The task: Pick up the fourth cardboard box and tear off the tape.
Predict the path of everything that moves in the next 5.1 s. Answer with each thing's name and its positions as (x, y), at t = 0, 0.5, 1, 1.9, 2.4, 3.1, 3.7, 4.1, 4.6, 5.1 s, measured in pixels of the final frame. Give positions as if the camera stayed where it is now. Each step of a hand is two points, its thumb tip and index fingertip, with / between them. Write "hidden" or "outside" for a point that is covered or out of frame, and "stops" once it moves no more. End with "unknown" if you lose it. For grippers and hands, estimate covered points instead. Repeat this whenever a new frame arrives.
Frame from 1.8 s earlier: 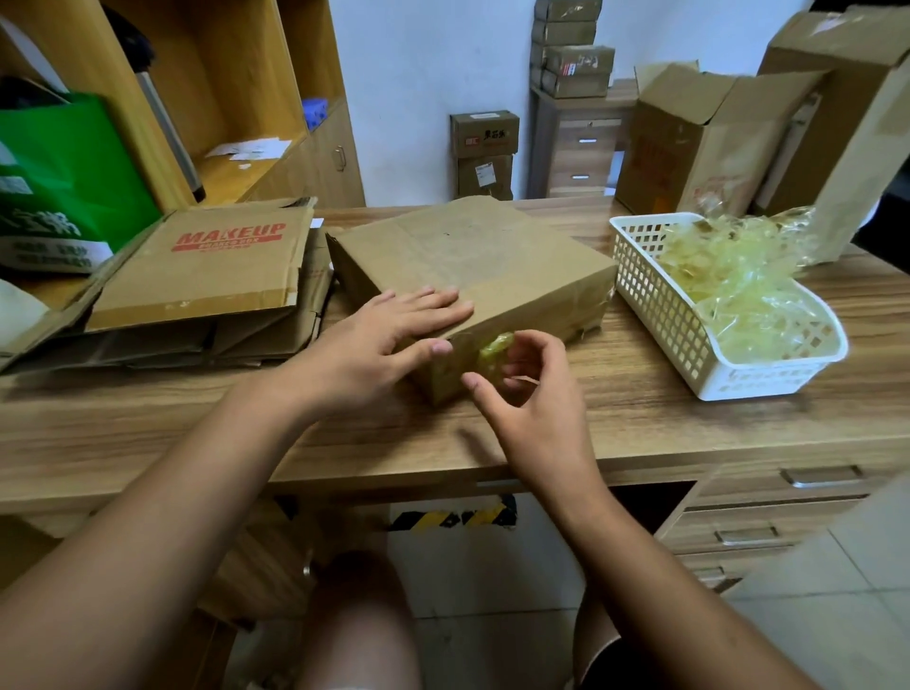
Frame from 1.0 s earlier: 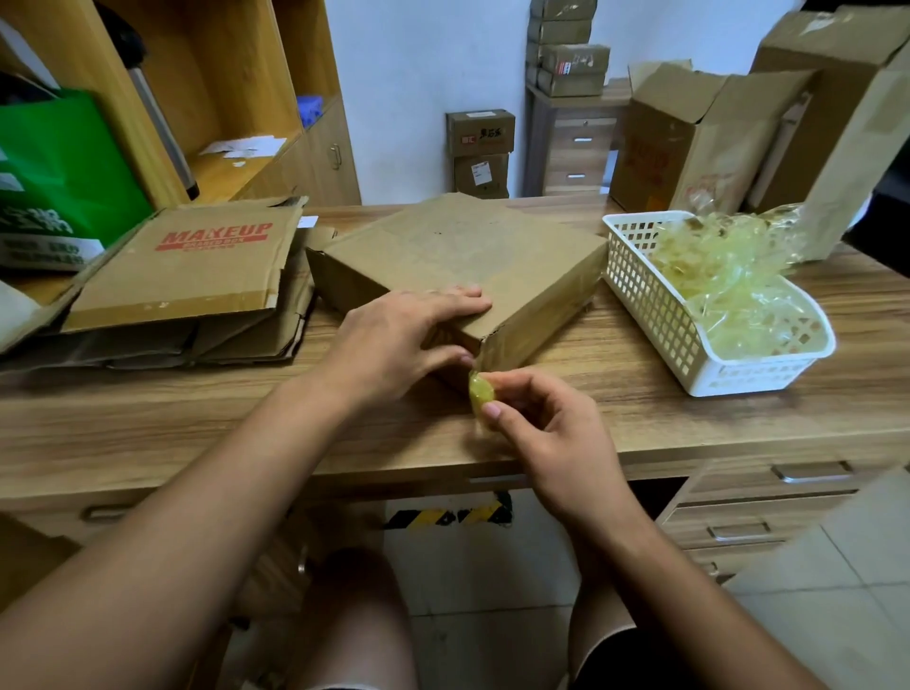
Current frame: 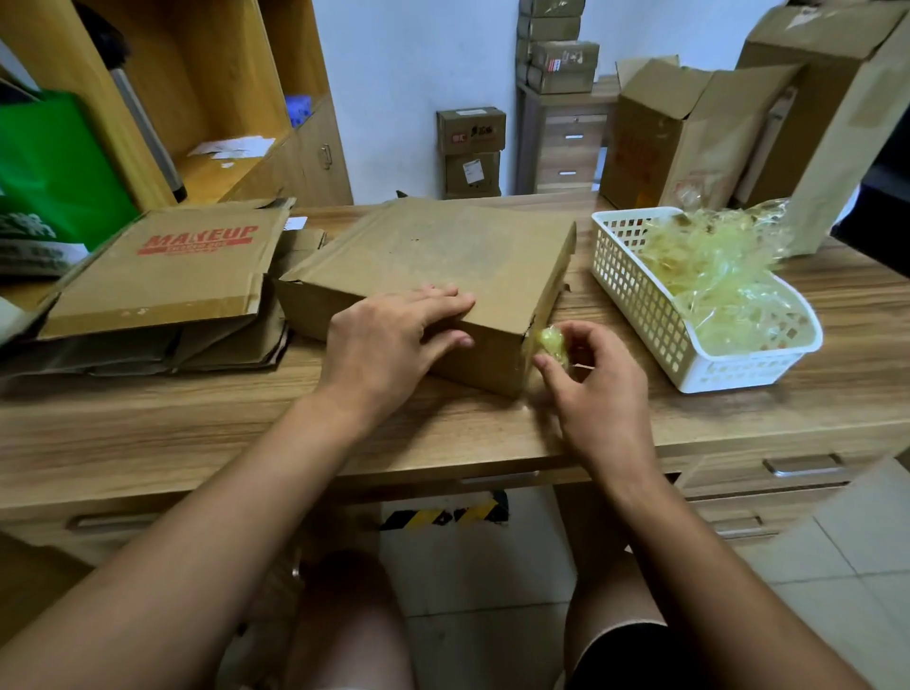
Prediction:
plain flat cardboard box: (434, 280) (427, 281) (433, 283) (427, 275) (419, 283) (421, 284) (421, 280) (415, 279) (424, 284) (422, 282)
crumpled wad of yellowish tape: (550, 343) (543, 375) (509, 384) (497, 374) (528, 337) (519, 346) (406, 389) (541, 315) (801, 141) (726, 240)
left hand: (469, 333)/(469, 287) (479, 332)/(473, 289) (482, 336)/(473, 295) (428, 322)/(446, 273) (455, 326)/(456, 291) (466, 325)/(457, 299) (466, 324)/(461, 297) (462, 332)/(459, 301) (456, 344)/(458, 310) (458, 343)/(463, 311)
right hand: (536, 355)/(551, 328) (553, 382)/(536, 366) (521, 402)/(507, 378) (515, 383)/(510, 368) (538, 346)/(540, 340) (538, 359)/(525, 340) (431, 392)/(417, 375) (551, 322)/(563, 284) (832, 145)/(820, 113) (753, 259)/(732, 250)

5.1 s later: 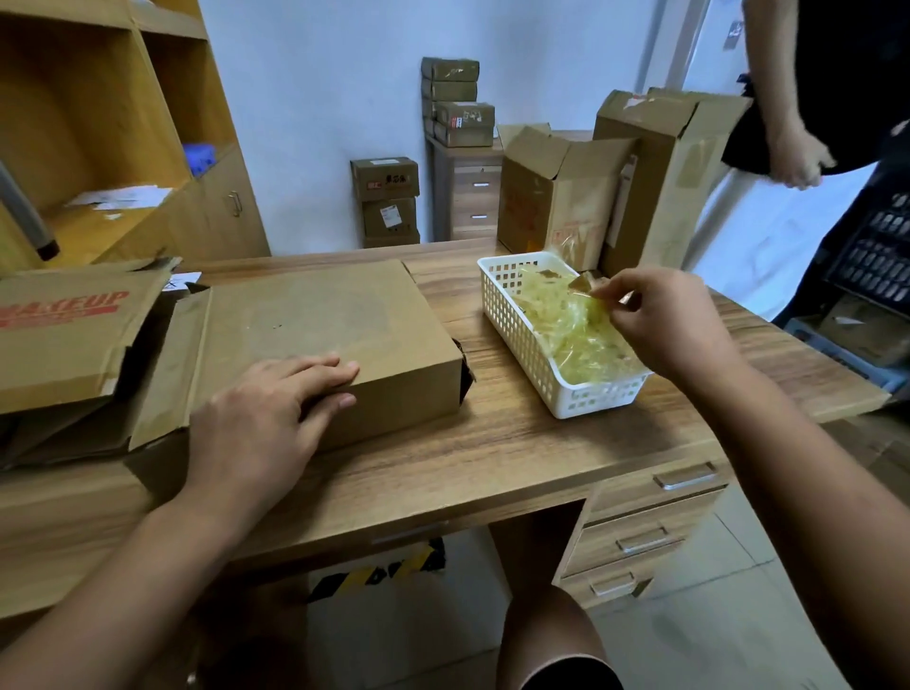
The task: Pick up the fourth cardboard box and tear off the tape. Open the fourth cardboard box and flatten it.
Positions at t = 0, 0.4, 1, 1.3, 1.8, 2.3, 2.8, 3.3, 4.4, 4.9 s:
plain flat cardboard box: (306, 344) (309, 352) (327, 367) (349, 366) (370, 361) (352, 354) (352, 356) (344, 352) (356, 351) (364, 347)
left hand: (347, 402)/(352, 369) (337, 411)/(347, 378) (285, 448)/(317, 401) (257, 415)/(283, 371) (238, 367)/(261, 321) (313, 464)/(305, 368) (313, 457)/(307, 365) (300, 425)/(321, 370) (298, 379)/(320, 358) (309, 379)/(328, 364)
right hand: (609, 303)/(592, 296) (626, 248)/(606, 230) (494, 381)/(423, 332) (470, 403)/(420, 356) (422, 459)/(383, 391) (434, 440)/(412, 359) (449, 434)/(427, 367) (450, 400)/(430, 355) (406, 494)/(403, 452) (309, 450)/(287, 395)

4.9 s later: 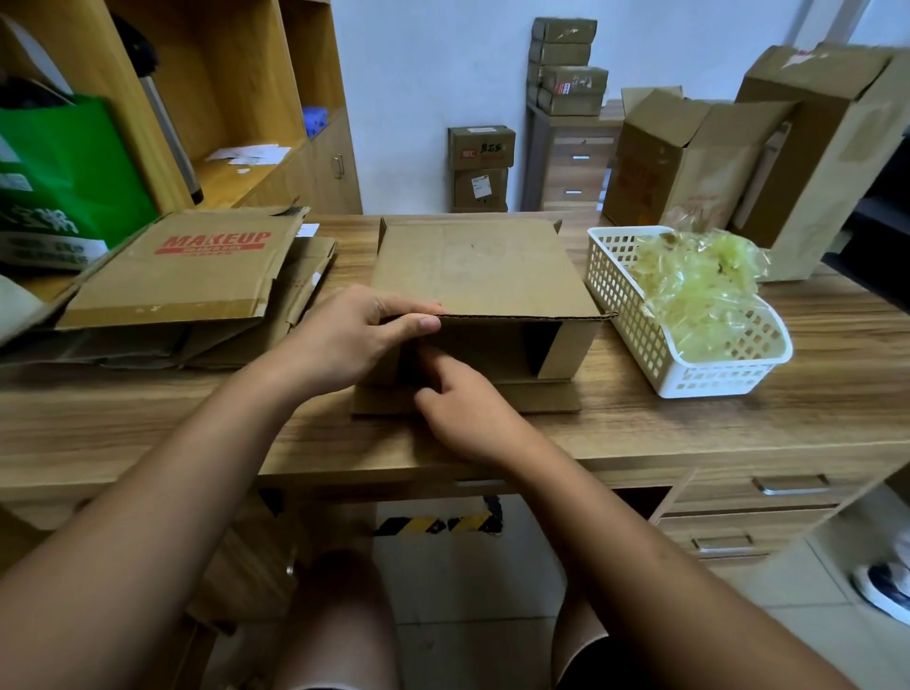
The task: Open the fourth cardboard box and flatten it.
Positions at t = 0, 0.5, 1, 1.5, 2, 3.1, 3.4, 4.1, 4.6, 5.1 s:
plain flat cardboard box: (481, 299) (477, 302) (477, 302) (484, 305) (471, 324) (453, 348) (455, 350) (453, 350) (417, 333) (190, 220)
left hand: (431, 321)/(447, 311) (432, 326)/(450, 311) (435, 333)/(453, 315) (452, 338)/(470, 323) (458, 399)/(473, 360) (409, 378)/(404, 334) (405, 382)/(401, 336) (353, 354)/(338, 322) (327, 345)/(308, 288) (47, 228)/(38, 172)
right hand: (420, 388)/(403, 337) (400, 417)/(351, 377) (505, 391)/(505, 333) (558, 397)/(579, 341) (629, 388)/(615, 361) (513, 384)/(525, 361) (514, 377)/(516, 336) (535, 361)/(577, 334) (516, 353)/(556, 323) (326, 232)/(359, 187)

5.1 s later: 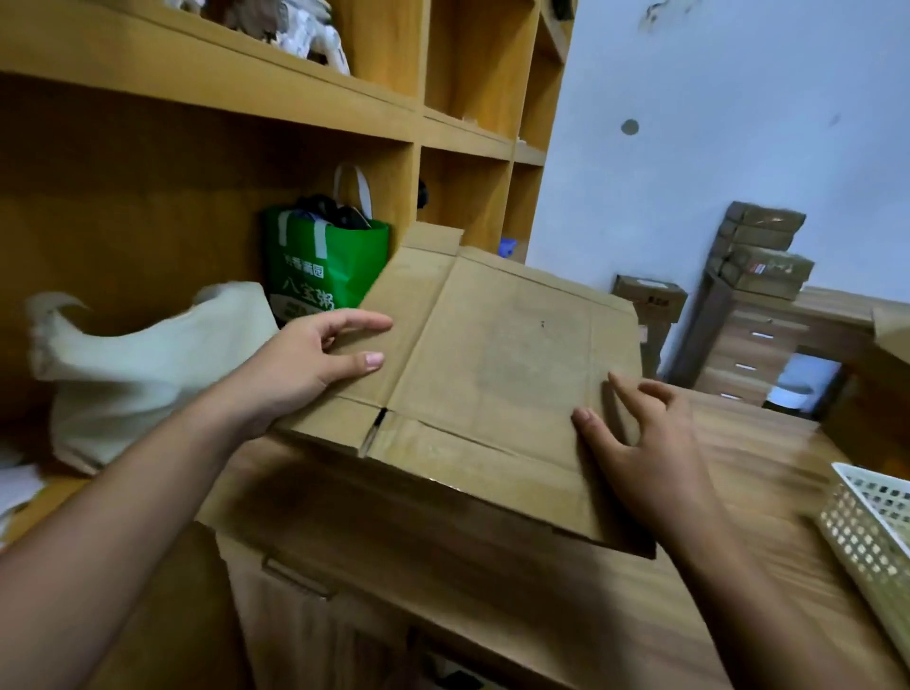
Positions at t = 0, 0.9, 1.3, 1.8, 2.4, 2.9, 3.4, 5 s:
plain flat cardboard box: (483, 377) (411, 390) (402, 393) (404, 392) (405, 394) (405, 393) (413, 377) (413, 377)
MAKEUP cardboard box with orange sticker: (874, 398) (874, 398) (874, 398) (874, 398) (874, 398) (874, 398) (874, 398) outside
left hand: (383, 355)/(395, 315) (346, 373)/(351, 368) (371, 403)/(383, 375) (370, 396)/(382, 374) (368, 400)/(381, 376) (375, 402)/(381, 377) (407, 376)/(425, 360) (643, 612)/(640, 580)
right hand: (579, 409)/(611, 371) (467, 405)/(473, 389) (423, 420)/(442, 389) (424, 419)/(442, 388) (423, 421)/(442, 391) (423, 421)/(440, 391) (501, 405)/(486, 379) outside

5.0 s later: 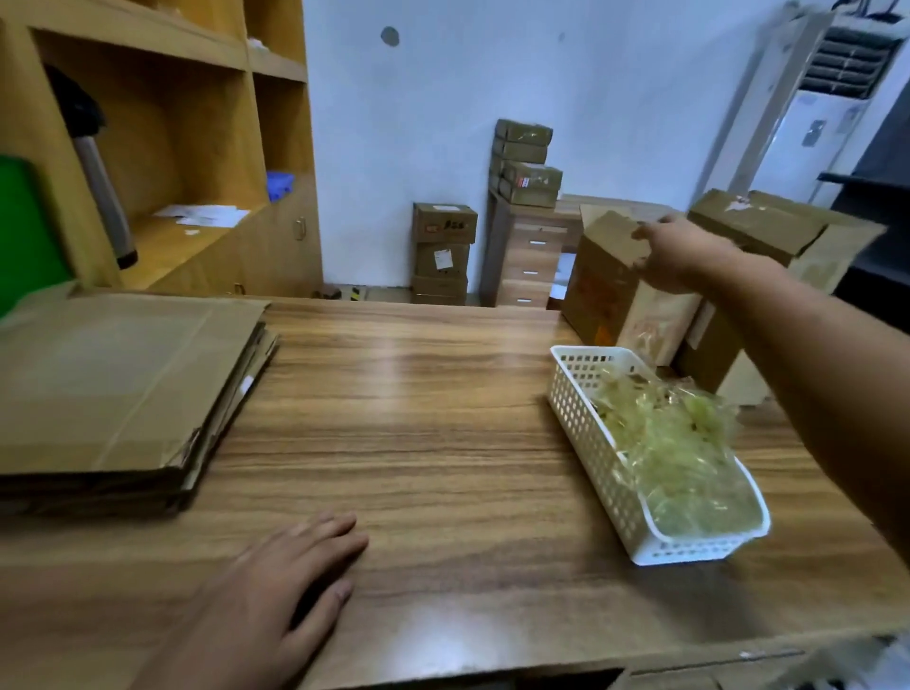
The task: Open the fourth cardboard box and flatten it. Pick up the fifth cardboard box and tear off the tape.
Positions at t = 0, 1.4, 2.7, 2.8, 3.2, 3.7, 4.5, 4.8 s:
MAKEUP cardboard box with orange sticker: (633, 292) (465, 285) (367, 479) (373, 488) (380, 513) (395, 489) (396, 480) (394, 477)
white plastic basket of tape scraps: (654, 458) (654, 458) (654, 458) (654, 458) (654, 458) (659, 444) (707, 452) (699, 462)
left hand: (343, 586)/(377, 530) (347, 591)/(367, 554) (308, 582)/(331, 551) (298, 579)/(322, 539) (317, 502)/(344, 428) (359, 464)/(396, 427) (383, 458)/(409, 418) (387, 459)/(411, 420)
right hand: (632, 266)/(635, 234) (525, 203)/(524, 205) (571, 333)/(569, 341) (577, 363)/(573, 370) (583, 430)/(584, 389) (629, 473)/(606, 445) (610, 394)/(606, 390) (574, 450)/(548, 426)

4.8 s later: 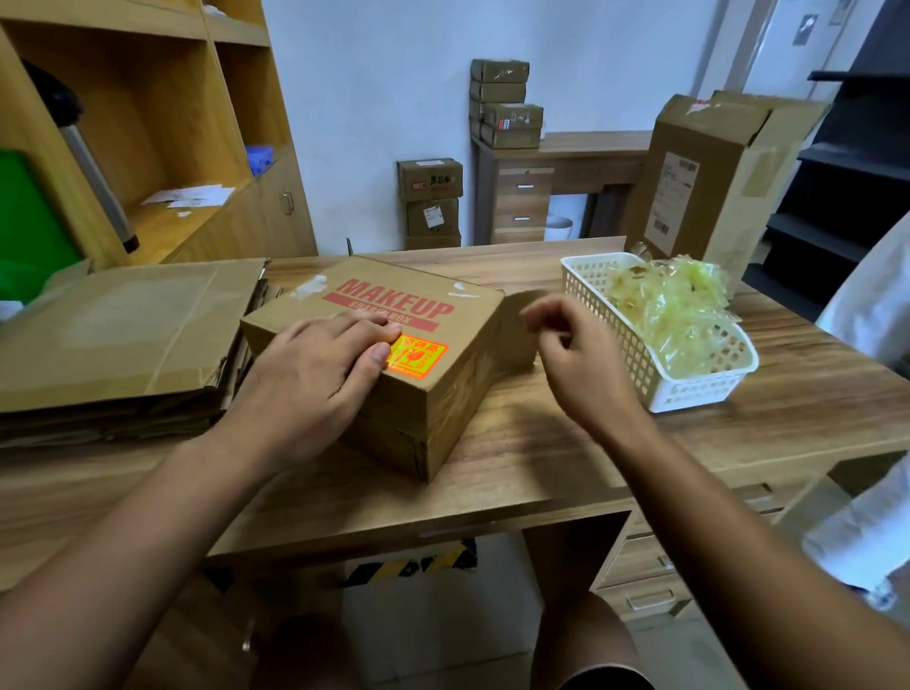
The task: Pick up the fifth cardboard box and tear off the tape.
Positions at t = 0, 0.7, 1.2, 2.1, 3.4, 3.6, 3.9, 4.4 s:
strip of clear packing tape: hidden (474, 376) (470, 378) (471, 373) (469, 372) (471, 371) (471, 386) (465, 399)
left hand: (382, 343)/(401, 320) (451, 377)/(463, 315) stops
right hand: (547, 335)/(522, 316) (510, 380)/(499, 358) (499, 375)/(492, 363) (493, 374)/(492, 357) (488, 368)/(498, 343) (483, 366)/(481, 351) (477, 386)/(484, 371) (469, 396)/(472, 377)

